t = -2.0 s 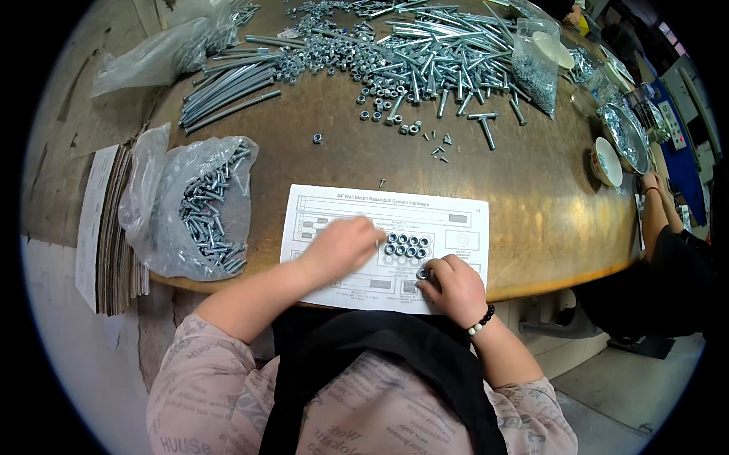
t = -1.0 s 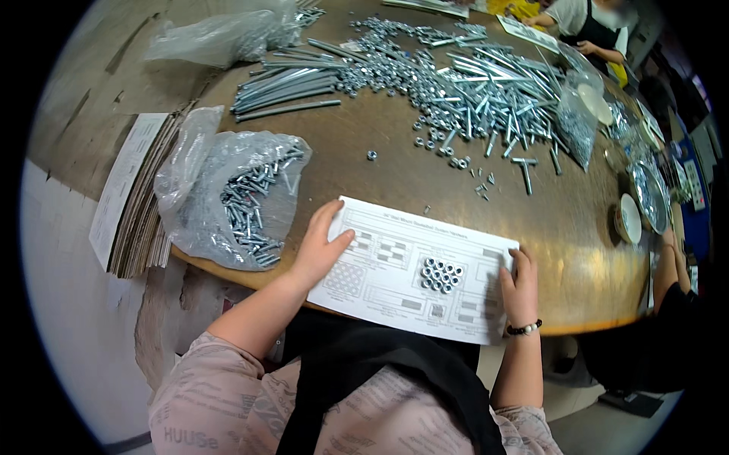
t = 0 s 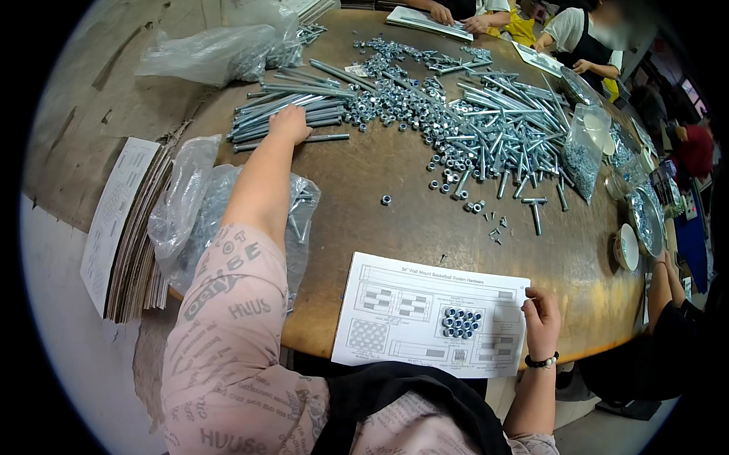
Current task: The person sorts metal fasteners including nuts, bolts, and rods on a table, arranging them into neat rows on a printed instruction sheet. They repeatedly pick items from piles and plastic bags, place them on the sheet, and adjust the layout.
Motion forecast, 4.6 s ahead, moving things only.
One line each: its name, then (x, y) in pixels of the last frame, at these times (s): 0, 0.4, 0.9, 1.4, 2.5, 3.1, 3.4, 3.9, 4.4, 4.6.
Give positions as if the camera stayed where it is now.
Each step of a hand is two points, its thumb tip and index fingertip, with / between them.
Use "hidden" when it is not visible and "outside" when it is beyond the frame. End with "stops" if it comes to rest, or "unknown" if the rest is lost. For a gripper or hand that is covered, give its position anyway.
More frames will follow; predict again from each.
long steel hex bolt: hidden hidden (347, 45) (433, 263) (444, 286) stops
pair of medium steel bolts: (535, 212) (535, 212) (535, 212) (535, 212) (535, 212) (528, 204) (530, 210) (550, 229) (542, 251) (542, 263)
pair of medium steel bolts: hidden hidden hidden hidden hidden hidden hidden (476, 174) (467, 176) (490, 194)
left hand: (308, 132)/(300, 115) (308, 145)/(304, 137) (357, 80)/(358, 86) (361, 230)/(372, 227) (355, 275)/(359, 258) (435, 205)/(437, 187) (454, 195)/(453, 185) (468, 173)/(471, 171) (460, 182)/(464, 174) (484, 214)/(484, 208)
right hand: (525, 305)/(528, 294) (514, 298)/(517, 285) (493, 267)/(504, 242) (488, 285)/(489, 276) (512, 292)/(513, 287) (529, 213)/(537, 188) (537, 211)/(538, 203) (551, 221)/(552, 215) (552, 245)/(543, 237) (551, 256)/(545, 249)

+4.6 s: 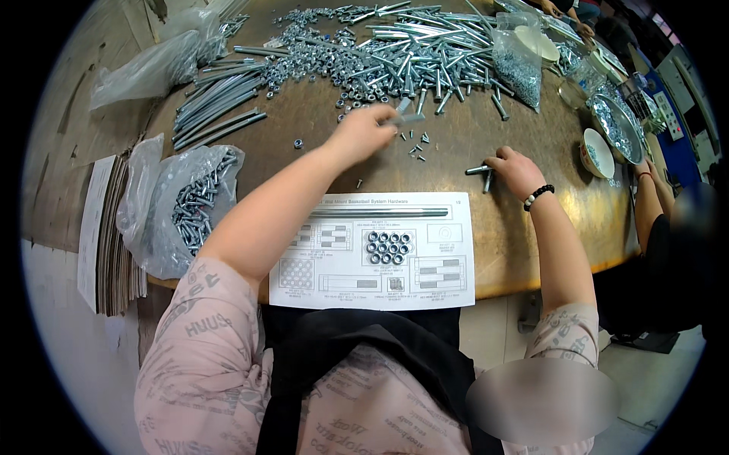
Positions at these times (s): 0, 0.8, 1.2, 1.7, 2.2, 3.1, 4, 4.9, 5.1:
pair of medium steel bolts: (483, 175) (464, 277) (454, 288) (456, 289) (432, 283) stops
pair of medium steel bolts: (404, 115) (446, 277) (450, 271) (453, 272) (448, 271) (438, 268) stops
tiny steel screw: (360, 183) (360, 183) (360, 183) (360, 183) (360, 183) (361, 181) (385, 282) (394, 285) (394, 285)
left hand: (392, 132)/(395, 128) (430, 287)/(436, 262) (436, 292)/(438, 260) (434, 291)/(440, 264) (369, 261)/(375, 223) (362, 191)/(366, 176) (381, 284)/(386, 278) (398, 190)/(404, 176) (410, 158)/(413, 150)
right hand: (500, 170)/(492, 163) (464, 281)/(469, 268) (456, 289)/(461, 274) (486, 268)/(467, 245) (417, 260)/(419, 236) (434, 176)/(431, 162) (413, 249)/(405, 241) (444, 188)/(442, 177) (432, 149)/(427, 141)

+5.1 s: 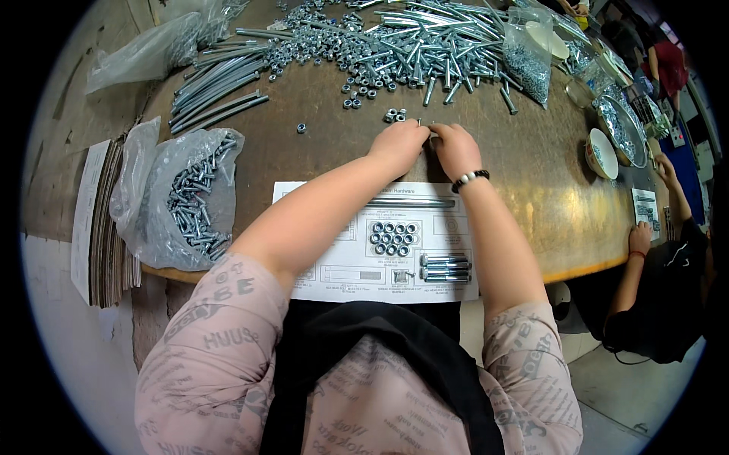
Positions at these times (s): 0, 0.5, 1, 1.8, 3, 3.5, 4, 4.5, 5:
pair of medium steel bolts: (444, 262) (444, 262) (444, 262) (444, 262) (444, 262) (437, 262) (429, 262) hidden hidden
tiny steel screws: (431, 135) (418, 196) (397, 277) hidden (405, 277) stops
left hand: (417, 147)/(421, 139) (411, 172)/(416, 165) (386, 270)/(388, 259) (402, 276)/(403, 270) (399, 288)/(409, 266) (377, 262)/(381, 243) (353, 314)/(365, 312) (304, 241)/(304, 226) (202, 191)/(200, 181)
right hand: (440, 140)/(435, 131) (439, 157)/(436, 151) (409, 285)/(409, 277) (419, 268)/(417, 263) (416, 285)/(418, 283) (415, 258)/(418, 248) (434, 257)/(437, 246) (394, 245)/(393, 237) (244, 178)/(236, 170)

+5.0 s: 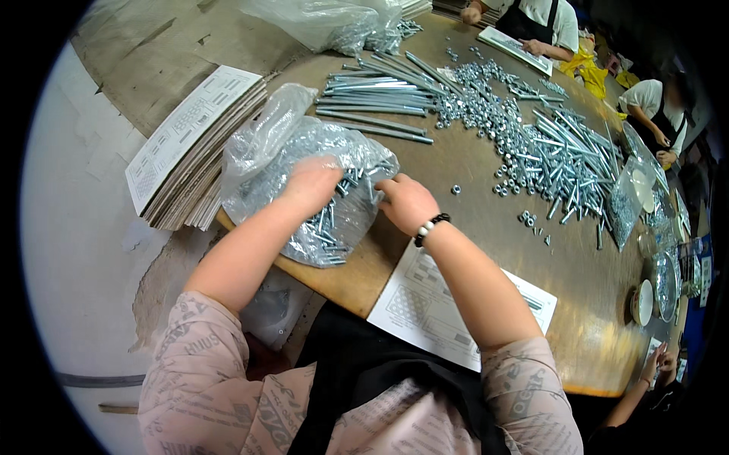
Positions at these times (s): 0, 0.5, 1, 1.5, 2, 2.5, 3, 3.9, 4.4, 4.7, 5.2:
pair of short hex bolts: hidden hidden hidden (342, 171) (337, 167) (408, 258) (427, 274) stops
pair of short hex bolts: hidden hidden hidden (358, 177) (361, 166) (423, 221) (421, 289) (428, 280) stops
left hand: (332, 188)/(335, 177) (350, 192)/(350, 192) (344, 190)/(345, 187) (342, 178)/(347, 169) (340, 180)/(345, 160) (400, 263)/(413, 252) (417, 278)/(425, 264) (420, 286)/(434, 265) (365, 194)/(368, 188) (339, 171)/(338, 172) (370, 159)/(363, 153)
right hand: (388, 203)/(381, 191) (367, 184)/(369, 181) (370, 183)/(366, 181) (367, 182)/(368, 181) (365, 185)/(366, 181) (427, 227)/(428, 222) (430, 297)/(435, 291) (438, 292)/(447, 286) (421, 216)/(419, 208) (364, 179)/(361, 178) (396, 172)/(398, 171)

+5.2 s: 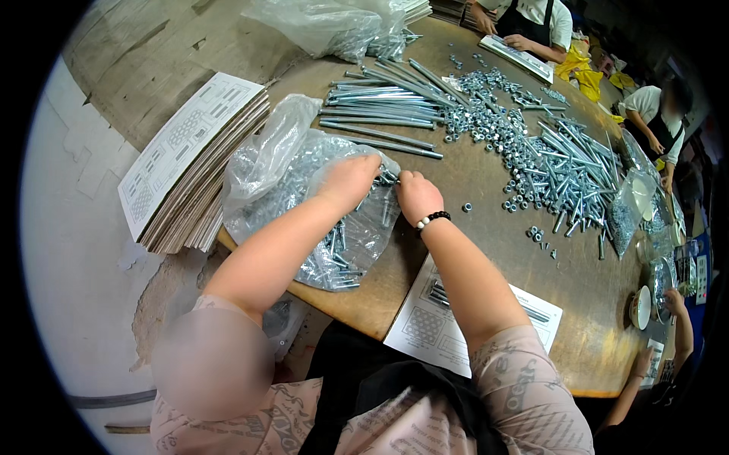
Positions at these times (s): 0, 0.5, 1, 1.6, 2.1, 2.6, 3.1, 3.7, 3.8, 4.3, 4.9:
printed hardware layout sheet: (472, 318) (472, 318) (472, 318) (472, 318) (472, 318) (472, 318) (472, 318) (475, 321) (474, 321) (475, 324) (518, 345)
pair of short hex bolts: (391, 179) (436, 205) (513, 292) (479, 306) (477, 310) (475, 313) (469, 314) stops
pair of short hex bolts: hidden (385, 194) (501, 301) (471, 303) (472, 304) (477, 306) (474, 305) stops
left hand: (379, 175)/(371, 169) (389, 205)/(388, 195) (476, 311)/(478, 307) (459, 309)/(467, 299) (460, 312)/(473, 297) (461, 315)/(472, 300) (455, 309)/(473, 295) (421, 265)/(431, 248) (414, 272)/(423, 255) (399, 267)/(409, 256) (460, 301)/(463, 288)
right hand: (405, 187)/(406, 185) (441, 213)/(446, 210) (513, 295)/(515, 288) (483, 312)/(486, 303) (470, 326)/(475, 318) (483, 322)/(490, 316) (487, 323)/(488, 320) (537, 366)/(541, 359) (536, 383)/(541, 374) (524, 392)/(530, 375) (553, 395)/(558, 385)

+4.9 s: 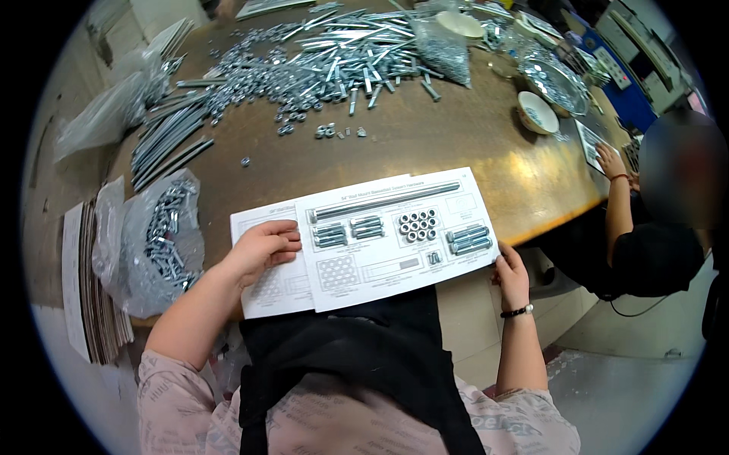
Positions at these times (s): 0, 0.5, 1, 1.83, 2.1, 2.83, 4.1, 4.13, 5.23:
printed hardware layout sheet: (399, 238) (491, 212) (505, 210) (525, 194) (525, 194) (525, 194) (525, 194) (525, 194) hidden
heap of medium steel bolts: (367, 68) (367, 68) (367, 68) (367, 68) (367, 68) (359, 78) (383, 118) stops
left hand: (288, 241)/(294, 227) (420, 221)/(419, 206) (452, 218)/(449, 201) (324, 225)/(325, 198) (328, 227)/(327, 201) (333, 232)/(330, 205) (331, 236)/(331, 211) stops
right hand: (496, 257)/(496, 244) (541, 231)/(542, 223) (541, 214)/(540, 212) (426, 146)/(423, 139) (387, 107)/(389, 99) (319, 76)/(323, 73) (388, 55)/(388, 45) (385, 55)/(388, 45) (379, 81)/(385, 75)

